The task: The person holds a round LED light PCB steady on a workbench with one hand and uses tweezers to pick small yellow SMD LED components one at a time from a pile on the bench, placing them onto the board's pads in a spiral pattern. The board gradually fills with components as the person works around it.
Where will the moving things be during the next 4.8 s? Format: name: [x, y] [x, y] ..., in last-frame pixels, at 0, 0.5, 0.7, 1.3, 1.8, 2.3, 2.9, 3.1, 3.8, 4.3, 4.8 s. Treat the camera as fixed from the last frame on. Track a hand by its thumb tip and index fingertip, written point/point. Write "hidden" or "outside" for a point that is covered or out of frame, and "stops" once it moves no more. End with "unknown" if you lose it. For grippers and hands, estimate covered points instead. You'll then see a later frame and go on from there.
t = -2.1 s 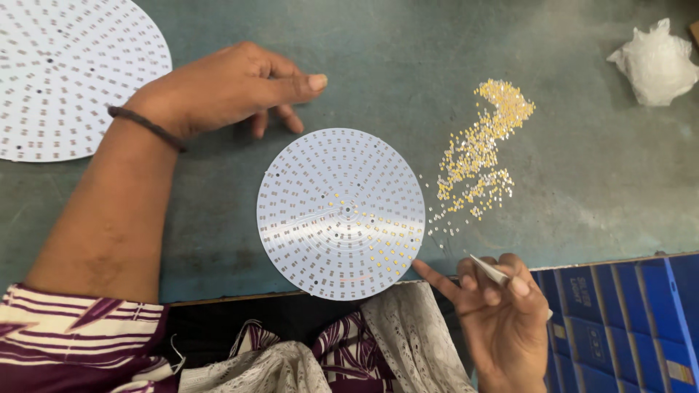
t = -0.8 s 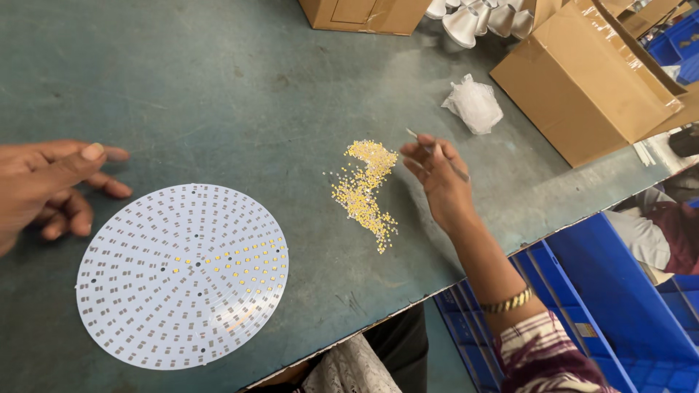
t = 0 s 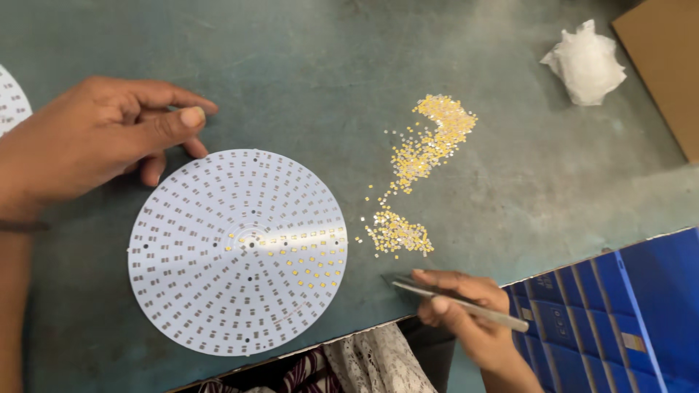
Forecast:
round white LED circuit board: [240, 250] [240, 257] [238, 257] [237, 260] [278, 243] [275, 246] [248, 263] [248, 263] [266, 251] [248, 263] [249, 261]
metal tweezers: [459, 305] [443, 319] [447, 318] [445, 304] [368, 300] [358, 294] [399, 262] [402, 262] [358, 309] [417, 254] [402, 258]
left hand: [191, 120]/[208, 116] [169, 104]/[187, 114] [166, 104]/[182, 114] [174, 101]/[192, 111] [201, 89]/[214, 107] [203, 91]/[213, 105] [183, 101]/[198, 116] [185, 102]/[195, 114] [203, 97]/[205, 123] [191, 101]/[203, 114] [186, 101]/[200, 115]
right hand: [439, 299]/[420, 276] [419, 309]/[427, 299] [428, 306]/[436, 301] [427, 289]/[437, 288] [342, 285]/[357, 283] [333, 288]/[345, 279] [379, 253]/[388, 243] [380, 251]/[390, 240] [331, 296]/[347, 290] [392, 241]/[397, 234] [382, 243]/[389, 236]

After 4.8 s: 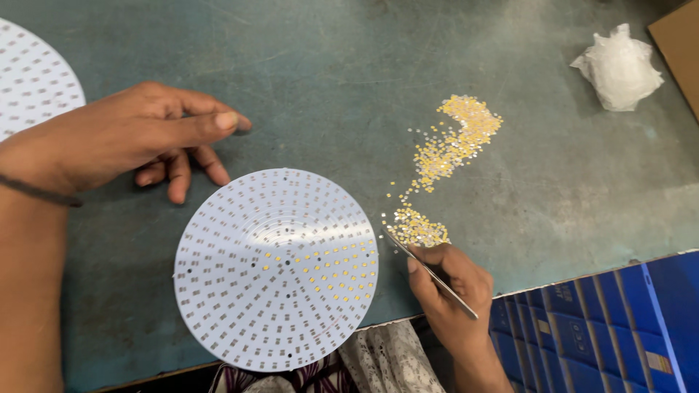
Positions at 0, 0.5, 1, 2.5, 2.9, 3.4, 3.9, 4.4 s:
metal tweezers: [431, 274] [420, 304] [387, 339] [442, 301] [441, 295] [403, 343] [394, 353] [430, 296]
left hand: [231, 119]/[240, 129] [244, 117]/[249, 133] [247, 114]/[244, 131] [229, 116]/[233, 130] [228, 118]/[235, 128] [239, 117]/[247, 126] [240, 118]/[246, 131] [229, 120]/[237, 125]
right hand: [412, 258]/[418, 251] [394, 287]/[404, 282] [363, 324]/[379, 320] [413, 284]/[430, 284] [417, 280]/[431, 279] [380, 329]/[395, 327] [373, 333]/[387, 330] [409, 283]/[423, 282]

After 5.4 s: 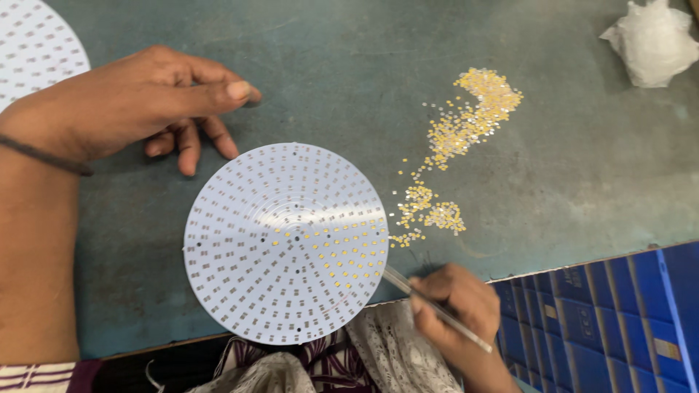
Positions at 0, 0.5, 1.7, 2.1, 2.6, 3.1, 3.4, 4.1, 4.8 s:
round white LED circuit board: [287, 242] [283, 244] [281, 245] [280, 245] [286, 242] [282, 243] [280, 245] [289, 240] [273, 246]
metal tweezers: [436, 309] [446, 291] [454, 297] [447, 292] [439, 318] [440, 316] [456, 290] [425, 338] [462, 286]
left hand: [240, 93]/[250, 101] [231, 90]/[241, 96] [231, 90]/[243, 102] [233, 91]/[241, 102] [235, 91]/[245, 97] [233, 90]/[244, 97] [229, 91]/[242, 103] [242, 88]/[251, 99] [231, 91]/[234, 99]
right hand: [408, 298]/[423, 297] [422, 276]/[437, 275] [430, 280]/[446, 282] [424, 278]/[442, 279] [412, 302]/[430, 306] [413, 301]/[429, 298] [433, 277]/[448, 276] [400, 323]/[417, 323] [443, 271]/[455, 273]

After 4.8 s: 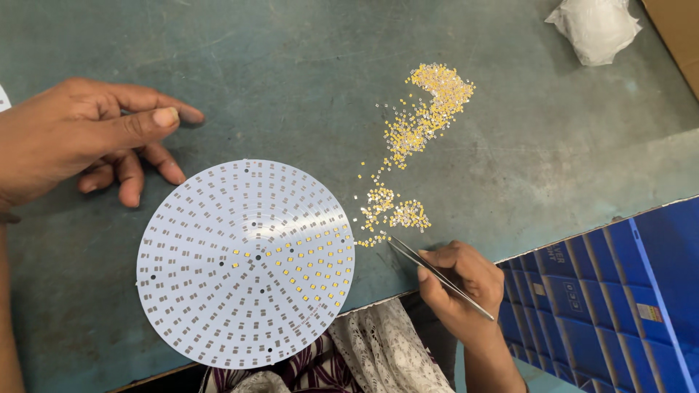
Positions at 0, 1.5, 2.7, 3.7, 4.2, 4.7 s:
round white LED circuit board: [247, 262] [262, 253] [249, 263] [252, 260] [269, 246] [267, 249]
metal tweezers: [440, 278] [397, 337] [416, 275] [426, 270] [386, 338] [400, 332]
left hand: [180, 110]/[188, 118] [193, 106]/[205, 116] [179, 113]/[191, 122] [186, 110]/[200, 117] [208, 99]/[208, 124] [202, 102]/[213, 110]
right hand: [420, 266]/[432, 266] [370, 325]/[384, 319] [395, 261]/[410, 259] [405, 254]/[417, 254] [361, 323]/[369, 317] [371, 308]/[384, 302]

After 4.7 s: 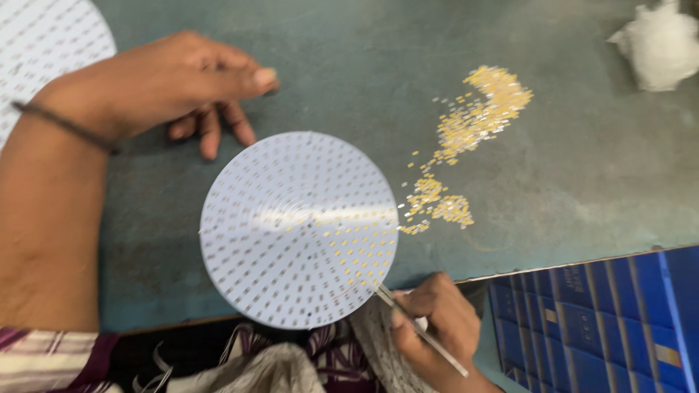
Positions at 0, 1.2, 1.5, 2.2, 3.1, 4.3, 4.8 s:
round white LED circuit board: [300, 229] [300, 229] [301, 228] [288, 235] [298, 230] [285, 237] [295, 230]
metal tweezers: [421, 330] [431, 329] [413, 347] [447, 286] [426, 343] [446, 287] [411, 359]
left hand: [267, 78]/[269, 89] [262, 80]/[264, 93] [269, 80]/[262, 99] [250, 85]/[259, 91] [259, 80]/[260, 94] [248, 86]/[252, 95] [255, 79]/[259, 98]
right hand: [393, 302]/[407, 298] [402, 308]/[417, 307] [389, 326]/[400, 320] [426, 269]/[442, 270] [400, 327]/[413, 321] [422, 276]/[440, 275] [395, 339]/[403, 333]

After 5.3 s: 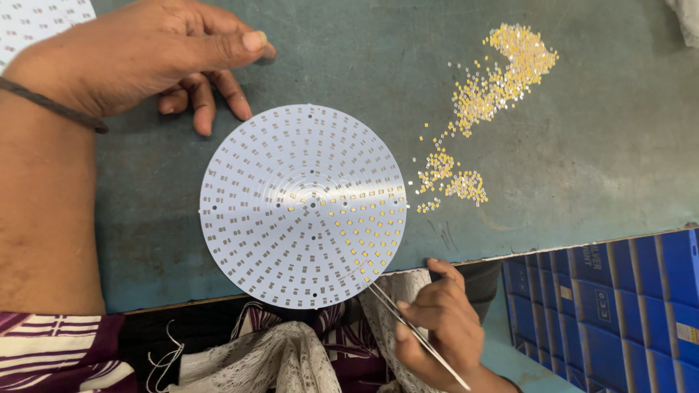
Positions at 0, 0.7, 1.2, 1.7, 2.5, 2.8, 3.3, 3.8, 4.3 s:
round white LED circuit board: [304, 206] [300, 170] [315, 175] [297, 165] [278, 185] [279, 188] [282, 189] [300, 193] [306, 208]
metal tweezers: [419, 336] [447, 253] [497, 220] [506, 247] [521, 161] [538, 216] [466, 240] [456, 256] [400, 251]
left hand: [254, 43]/[265, 61] outside [278, 3]/outside outside/[251, 1] [223, 1]/[241, 22] [221, 10]/[246, 22] [253, 24]/[277, 33] [295, 36]/[312, 46] [325, 57]/[333, 66]
right hand: [398, 320]/[409, 309] [463, 253]/[453, 260] [514, 220]/[502, 231] [504, 246]/[484, 240] [509, 142]/[499, 150] [526, 213]/[511, 202] [442, 228]/[453, 226] [431, 237]/[441, 235] [368, 242]/[386, 234]

